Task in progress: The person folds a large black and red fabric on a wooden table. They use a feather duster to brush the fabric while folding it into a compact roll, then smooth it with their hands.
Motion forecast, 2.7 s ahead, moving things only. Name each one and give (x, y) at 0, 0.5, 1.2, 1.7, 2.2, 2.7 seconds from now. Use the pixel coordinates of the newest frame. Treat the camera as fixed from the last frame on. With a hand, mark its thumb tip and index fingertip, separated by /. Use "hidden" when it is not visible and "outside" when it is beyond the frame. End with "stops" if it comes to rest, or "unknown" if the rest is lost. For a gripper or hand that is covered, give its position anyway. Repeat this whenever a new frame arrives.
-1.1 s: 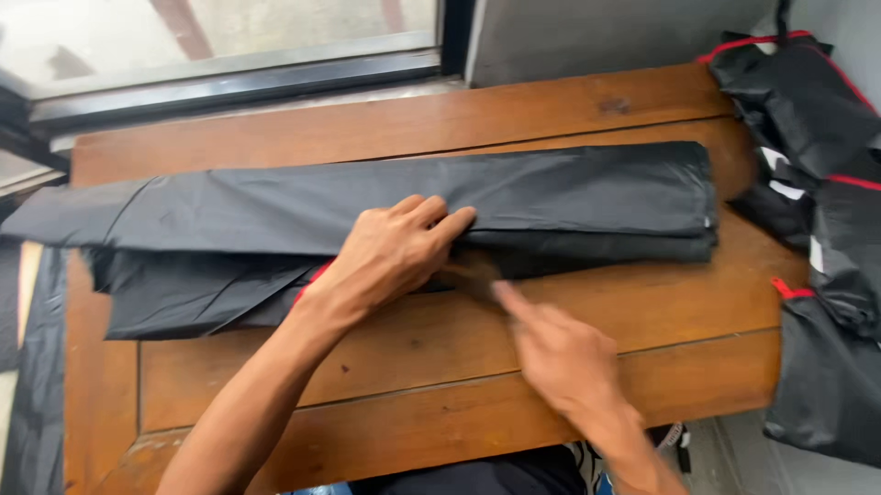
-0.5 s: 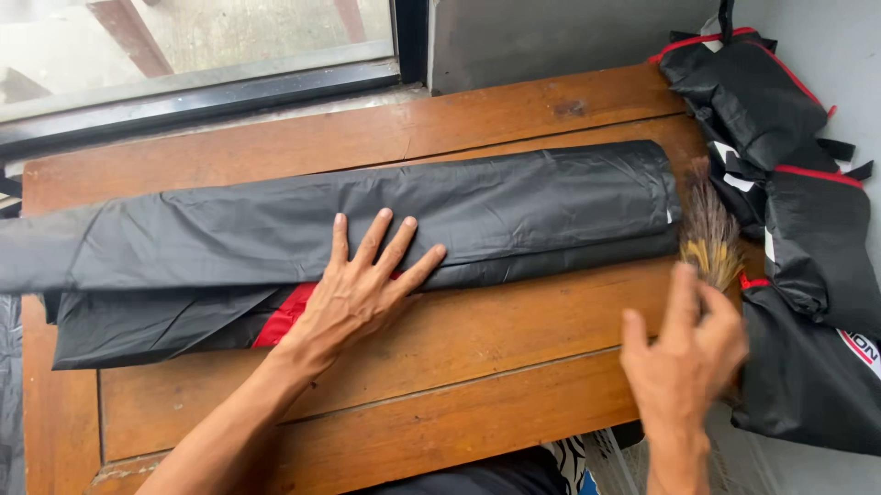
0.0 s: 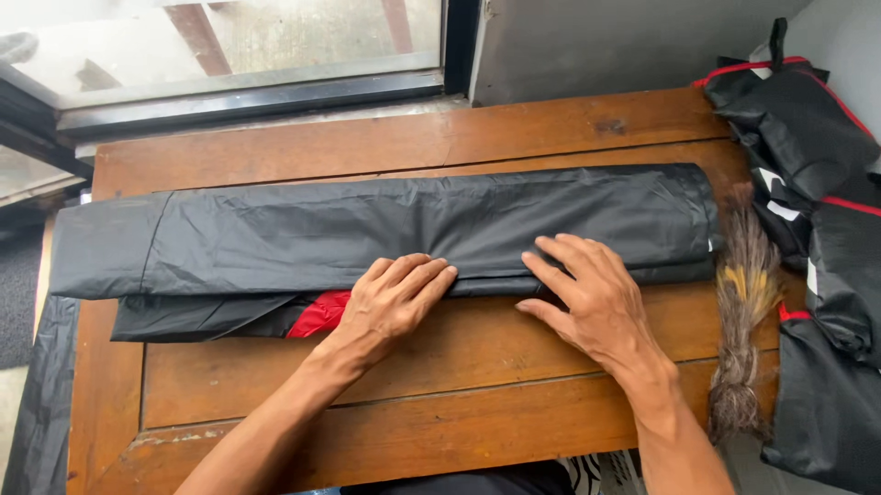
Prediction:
large folded black and red fabric: (392, 241) (399, 238) (401, 239) (379, 248) (330, 282) (333, 280)
left hand: (441, 286)/(450, 274) (437, 285)/(434, 270) (441, 280)/(442, 275) (444, 297)/(432, 297) (517, 290)/(495, 201) (487, 250)/(497, 203)
right hand: (524, 298)/(523, 257) (571, 245)/(558, 262) (549, 257)/(542, 265) (527, 283)/(522, 279) (489, 290)/(495, 295) (431, 283)/(434, 217)

